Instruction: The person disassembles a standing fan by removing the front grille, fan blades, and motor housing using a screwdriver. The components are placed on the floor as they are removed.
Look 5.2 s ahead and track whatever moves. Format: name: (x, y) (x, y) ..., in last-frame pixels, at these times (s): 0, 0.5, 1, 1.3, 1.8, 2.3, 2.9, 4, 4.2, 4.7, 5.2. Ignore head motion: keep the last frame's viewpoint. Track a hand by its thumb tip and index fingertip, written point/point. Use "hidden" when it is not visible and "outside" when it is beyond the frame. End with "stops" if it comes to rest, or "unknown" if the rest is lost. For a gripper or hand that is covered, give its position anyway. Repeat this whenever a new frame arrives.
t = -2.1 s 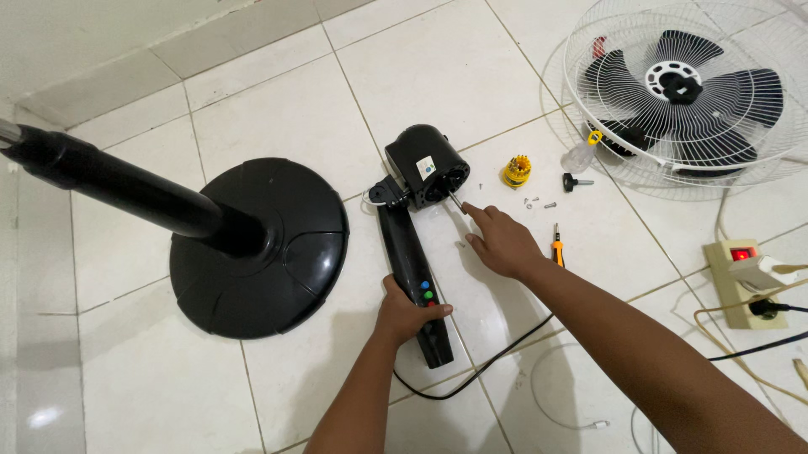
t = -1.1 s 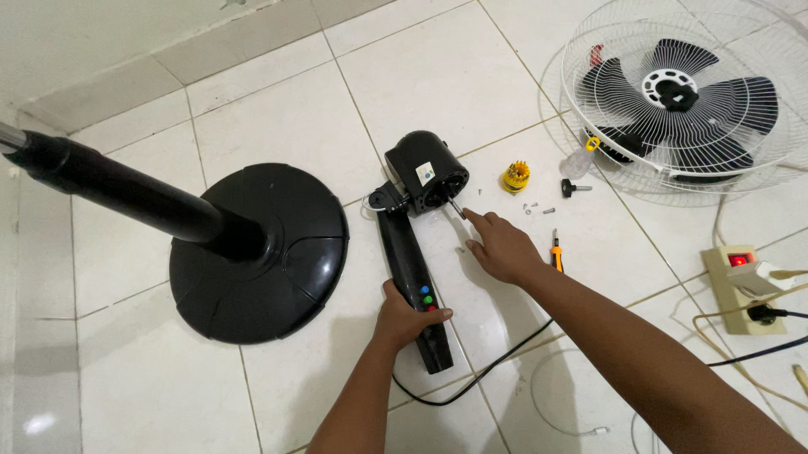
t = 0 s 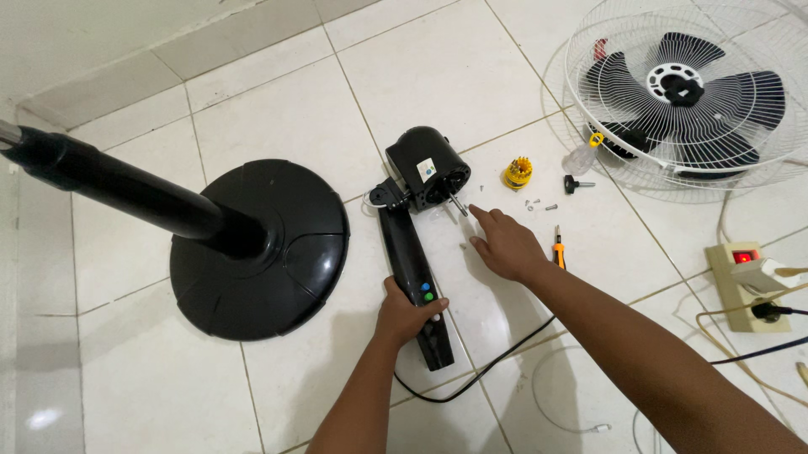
black fan control column with buttons: (413, 277) (411, 278) (409, 278) (412, 278) (412, 278) (412, 279) (411, 279) (382, 273) stops
left hand: (444, 302)/(403, 283) (444, 304)/(400, 283) (445, 305)/(399, 283) (444, 304)/(400, 282) (446, 304)/(400, 282) (446, 305)/(402, 283) (444, 304)/(401, 284) (407, 306)/(369, 291) (411, 301)/(372, 293) (407, 296)/(372, 289) (411, 292)/(373, 289)
right hand: (473, 240)/(473, 206) (474, 209)/(467, 226) (470, 210)/(475, 214) (472, 216)/(466, 224) (473, 214)/(465, 227) stops

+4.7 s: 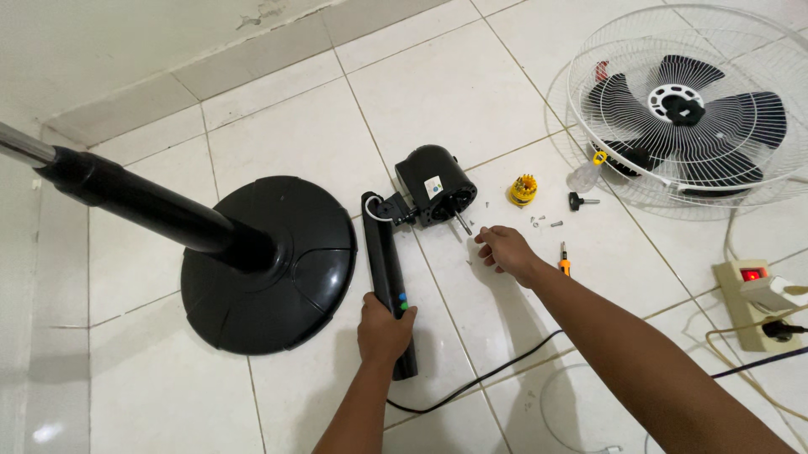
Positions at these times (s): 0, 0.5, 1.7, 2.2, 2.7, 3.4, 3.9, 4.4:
right hand: (483, 230)/(477, 245) (482, 231)/(476, 245) (487, 232)/(481, 247) (487, 231)/(482, 245) (467, 227)/(462, 234) stops

